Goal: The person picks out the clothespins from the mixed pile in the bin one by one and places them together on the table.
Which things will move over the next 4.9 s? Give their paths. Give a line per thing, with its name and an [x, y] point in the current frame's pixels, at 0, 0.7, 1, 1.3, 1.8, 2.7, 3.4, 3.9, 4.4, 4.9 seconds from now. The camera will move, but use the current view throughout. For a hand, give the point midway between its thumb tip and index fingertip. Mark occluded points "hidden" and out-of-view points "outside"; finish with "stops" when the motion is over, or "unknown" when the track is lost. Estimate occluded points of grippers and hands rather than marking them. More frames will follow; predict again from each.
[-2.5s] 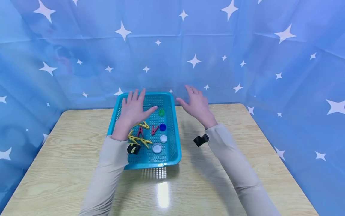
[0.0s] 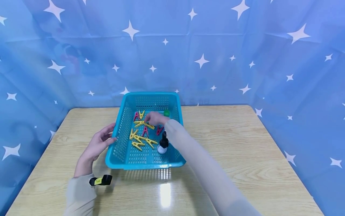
yellow clothespin: [150, 125] [149, 125] [149, 125] [149, 125] [151, 126] [149, 123] [156, 110] [171, 109] [188, 109] [194, 118]
left hand: [120, 130] [119, 129] [122, 122] [123, 118] stops
right hand: [151, 122] [154, 122] [153, 123] [154, 123] [158, 124] [156, 122] [161, 113] [174, 112] [192, 113] [198, 121]

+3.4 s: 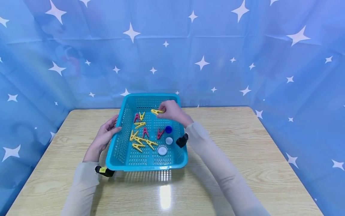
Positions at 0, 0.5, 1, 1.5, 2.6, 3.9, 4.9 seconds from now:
yellow clothespin: [157, 112] [171, 110] [188, 111] [194, 119] [190, 126] stops
right hand: [161, 115] [175, 113] [192, 114] [198, 122] [195, 131] [188, 110] [155, 107]

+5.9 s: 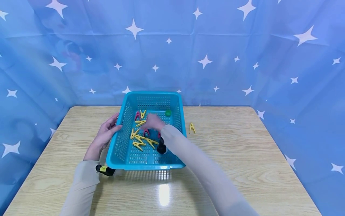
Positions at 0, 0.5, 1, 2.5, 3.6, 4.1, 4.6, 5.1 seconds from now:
red clothespin: [147, 132] [147, 132] hidden [146, 111] [174, 102] [192, 103] [202, 109] [205, 115]
right hand: [148, 127] [145, 131] [150, 131] [149, 114] [178, 103] [195, 105] [206, 110] [209, 116]

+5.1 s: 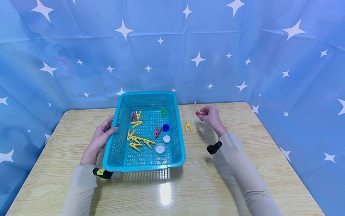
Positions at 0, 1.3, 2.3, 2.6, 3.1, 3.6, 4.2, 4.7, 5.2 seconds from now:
red clothespin: [199, 113] [197, 122] [196, 123] stops
right hand: [204, 114] [202, 122] [199, 125] [200, 121] [197, 110] [185, 101] [165, 100] [152, 106] [143, 114]

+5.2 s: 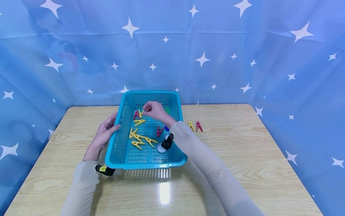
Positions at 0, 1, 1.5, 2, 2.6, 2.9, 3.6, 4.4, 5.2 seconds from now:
yellow clothespin: [133, 133] [133, 133] [133, 133] [132, 134] [133, 136] [133, 136] [134, 133] [138, 116] [163, 108]
right hand: [146, 113] [136, 125] [137, 128] [137, 130] [139, 134] [139, 134] [139, 132] [144, 118] [169, 110]

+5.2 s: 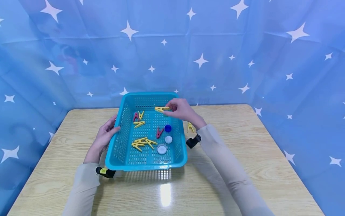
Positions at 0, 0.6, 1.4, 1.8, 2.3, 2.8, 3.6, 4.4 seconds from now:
yellow clothespin: [162, 109] [181, 110] [203, 117] [208, 122] [209, 124] [207, 125] stops
right hand: [168, 112] [187, 113] [208, 120] [213, 125] [215, 127] [213, 131] [212, 132] [210, 119]

